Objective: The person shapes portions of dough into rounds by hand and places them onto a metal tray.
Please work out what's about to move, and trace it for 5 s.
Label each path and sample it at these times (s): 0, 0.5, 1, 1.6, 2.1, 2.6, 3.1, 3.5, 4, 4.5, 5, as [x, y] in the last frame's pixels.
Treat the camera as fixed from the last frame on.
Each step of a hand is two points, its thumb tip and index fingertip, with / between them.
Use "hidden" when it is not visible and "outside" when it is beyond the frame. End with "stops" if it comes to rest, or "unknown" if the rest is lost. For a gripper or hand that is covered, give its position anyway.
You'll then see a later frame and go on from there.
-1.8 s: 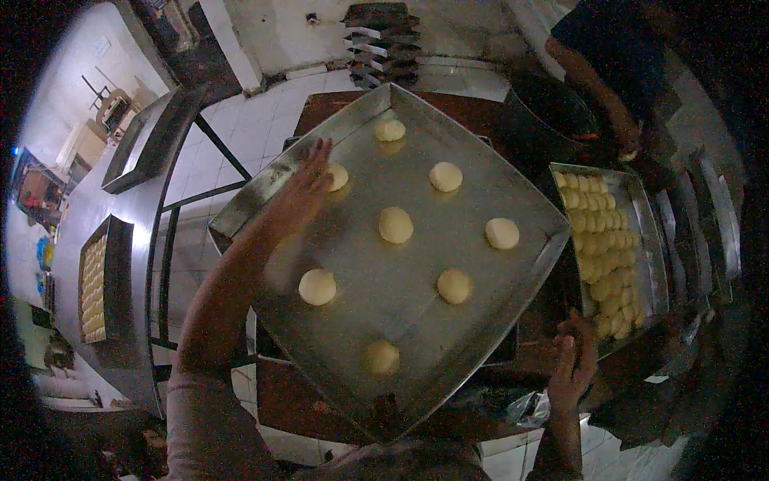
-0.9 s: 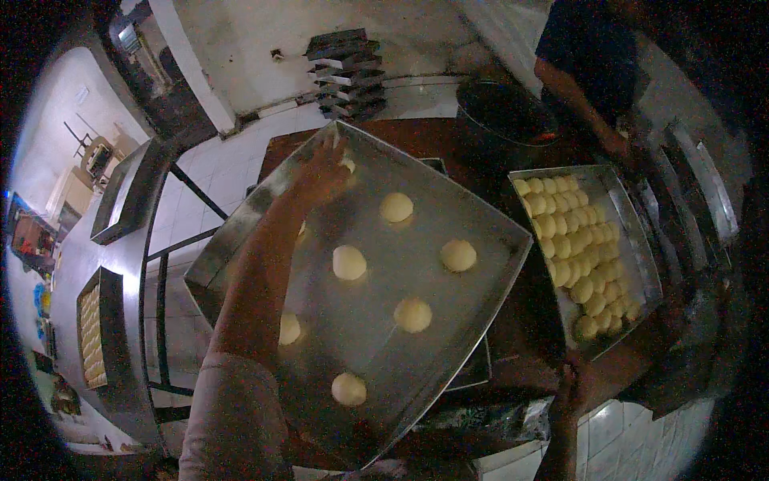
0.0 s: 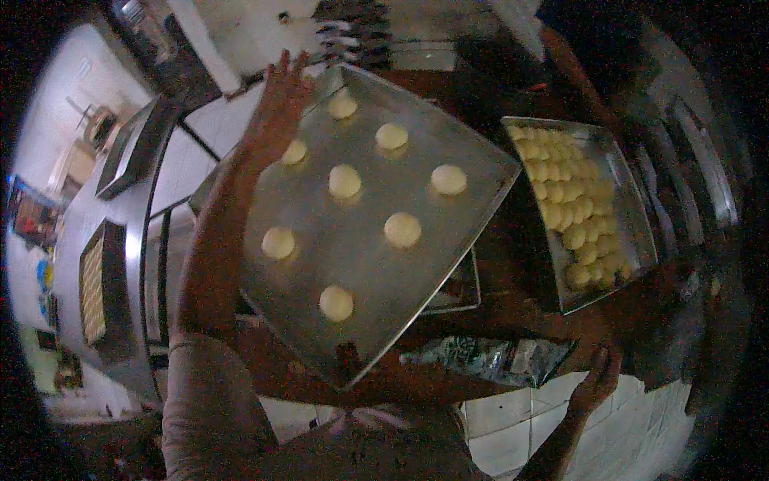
large square metal baking tray: hidden hidden hidden outside [325, 479] outside outside outside [353, 144] [349, 181] [366, 166]
left hand: [308, 92]/[308, 64] [361, 429]/[391, 404] [354, 480]/[374, 477] outside/[413, 478] [396, 473]/[404, 461] outside/[409, 472] [371, 424]/[382, 418] [328, 355]/[326, 348] [350, 317]/[309, 291] [342, 315]/[305, 292] [344, 313]/[311, 299]
right hand: [602, 356]/[607, 343] [595, 410]/[593, 399] [384, 466]/[389, 467] outside [335, 458]/[329, 456] outside outside unknown

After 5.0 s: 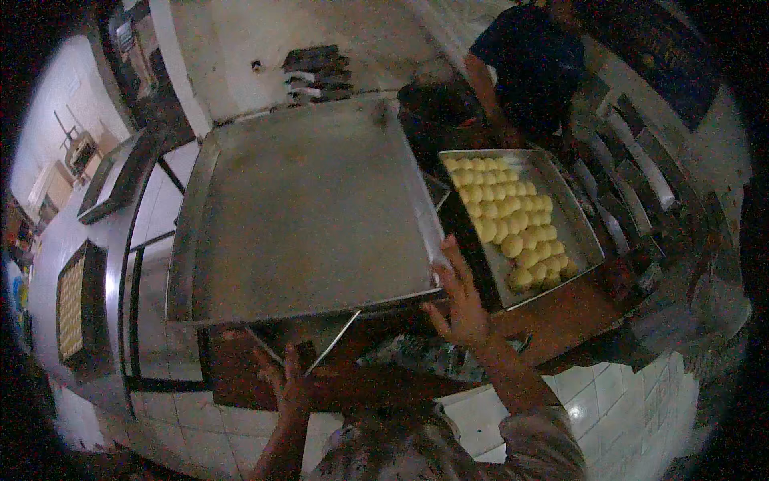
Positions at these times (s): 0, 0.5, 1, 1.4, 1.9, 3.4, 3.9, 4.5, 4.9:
large square metal baking tray: [306, 219] [307, 221] [307, 221] [307, 221] [289, 226] [298, 218] stops
red-handled pastry brush: hidden [479, 125] [450, 122] [448, 61] [411, 245] [331, 109] [443, 112] hidden hidden
left hand: [296, 356]/[266, 344] [276, 342]/[252, 338] [275, 353]/[256, 350] [267, 372]/[250, 364] [241, 330]/[217, 320] [234, 332]/[220, 321] [236, 376]/[205, 366] [278, 390]/[256, 382] [298, 436]/[294, 421]
right hand: [424, 304]/[433, 266] [499, 136]/[503, 122] [446, 118]/[453, 116] [442, 63]/[438, 63] [416, 241]/[402, 243] [349, 116]/[345, 113] [434, 119]/[440, 116] [482, 231]/[474, 217] [541, 215]/[546, 197]

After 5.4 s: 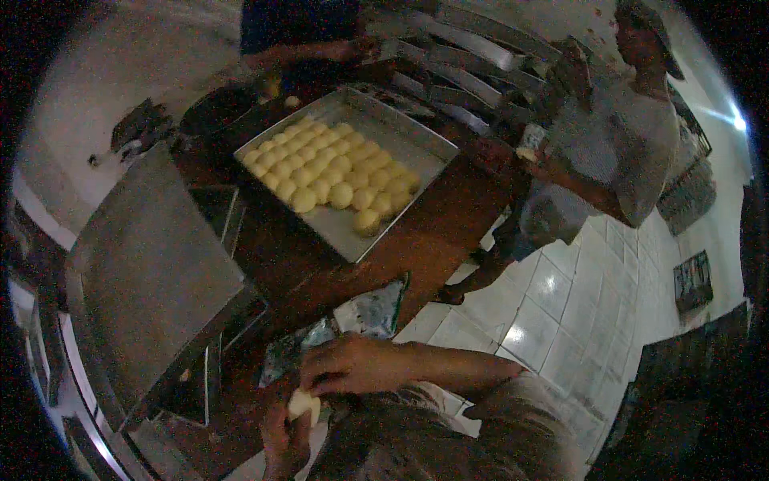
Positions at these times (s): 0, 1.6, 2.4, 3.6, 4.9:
silver and green filling bag: [342, 325] [342, 325] [343, 292] [322, 297] [392, 257]
pale dough portion: [304, 405] [327, 337] [258, 409] [286, 369] [270, 352]
left hand: [314, 415]/[283, 384] [331, 332]/[329, 339] [263, 408]/[257, 400] [273, 372]/[273, 362] [288, 381]/[249, 347]
right hand: [322, 388]/[307, 375] [364, 121]/[359, 117] [371, 312]/[351, 257] [326, 329]/[313, 302] [303, 359]/[259, 329]

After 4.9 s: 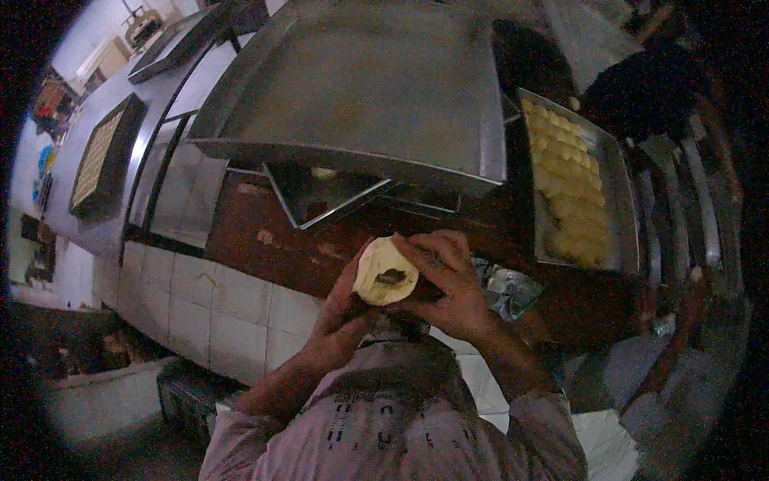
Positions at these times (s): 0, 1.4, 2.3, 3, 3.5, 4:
pale dough portion: [384, 272] [431, 280] [422, 276] [507, 262] [499, 252] [494, 244]
left hand: [378, 308]/[368, 248] [435, 272]/[433, 268] [432, 254]/[433, 244] [493, 269]/[498, 250] [482, 264]/[479, 243] [483, 245]/[476, 226]
right hand: [399, 300]/[398, 248] [445, 278]/[445, 263] [460, 254]/[467, 213] [539, 254]/[546, 216] [522, 251]/[502, 218] [508, 254]/[501, 212]

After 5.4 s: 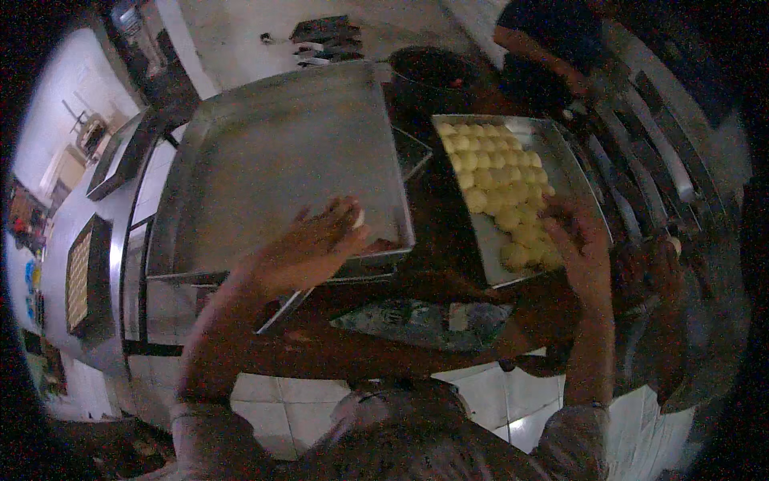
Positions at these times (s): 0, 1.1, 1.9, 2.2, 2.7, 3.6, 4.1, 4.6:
silver and green filling bag: [427, 323] [427, 323] [421, 302] [417, 303] [414, 300] [414, 316] stops
pale dough portion: [357, 218] [336, 200] stops
pale dough portion: [514, 256] [323, 344] [366, 310] [331, 309] [345, 310] [350, 317] [375, 326] [378, 331]
left hand: [358, 237]/[349, 207] [322, 356]/[321, 337] [360, 317]/[356, 305] [330, 325]/[332, 315] [346, 338]/[338, 317] [341, 325]/[344, 301] [381, 338]/[374, 309] [367, 333]/[373, 322]
right hand: [544, 223]/[547, 198] [396, 332]/[386, 288] [402, 316]/[407, 282] [402, 316]/[404, 287] [406, 314]/[404, 290] [368, 347]/[355, 323] [382, 333]/[384, 317] [379, 335]/[372, 319]

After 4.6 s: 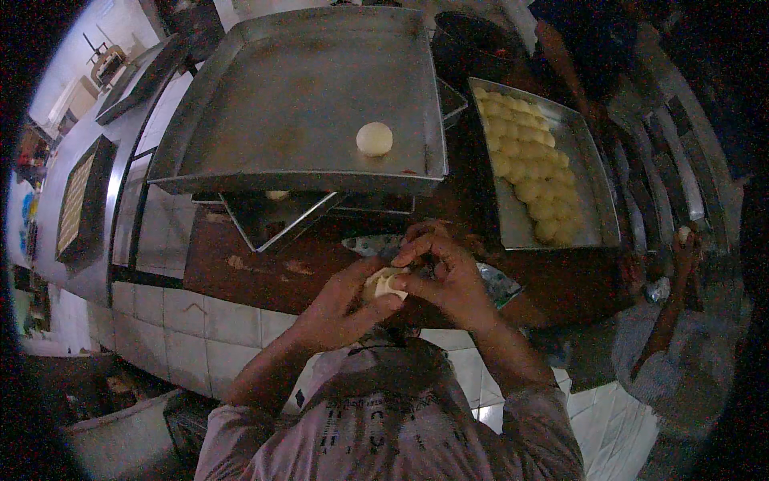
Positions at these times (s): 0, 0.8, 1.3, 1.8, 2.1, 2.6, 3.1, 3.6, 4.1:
pale dough portion: [384, 286] [439, 277] [472, 258] [455, 250] [445, 243] [411, 220] [288, 117] [291, 138] [270, 141]
left hand: [384, 281]/[388, 273] [425, 269]/[435, 233] [453, 264]/[445, 249] [443, 263]/[426, 249] [429, 252]/[415, 240] [390, 233]/[382, 210] [228, 159]/[232, 152] [278, 154]/[287, 131] [254, 156]/[265, 128]
right hand: [396, 285]/[392, 267] [481, 236]/[447, 205] [488, 240]/[498, 203] [478, 247]/[459, 215] [463, 238]/[447, 210] [422, 227]/[422, 182] [294, 140]/[271, 78] [475, 98]/[484, 60] [536, 223]/[543, 211]

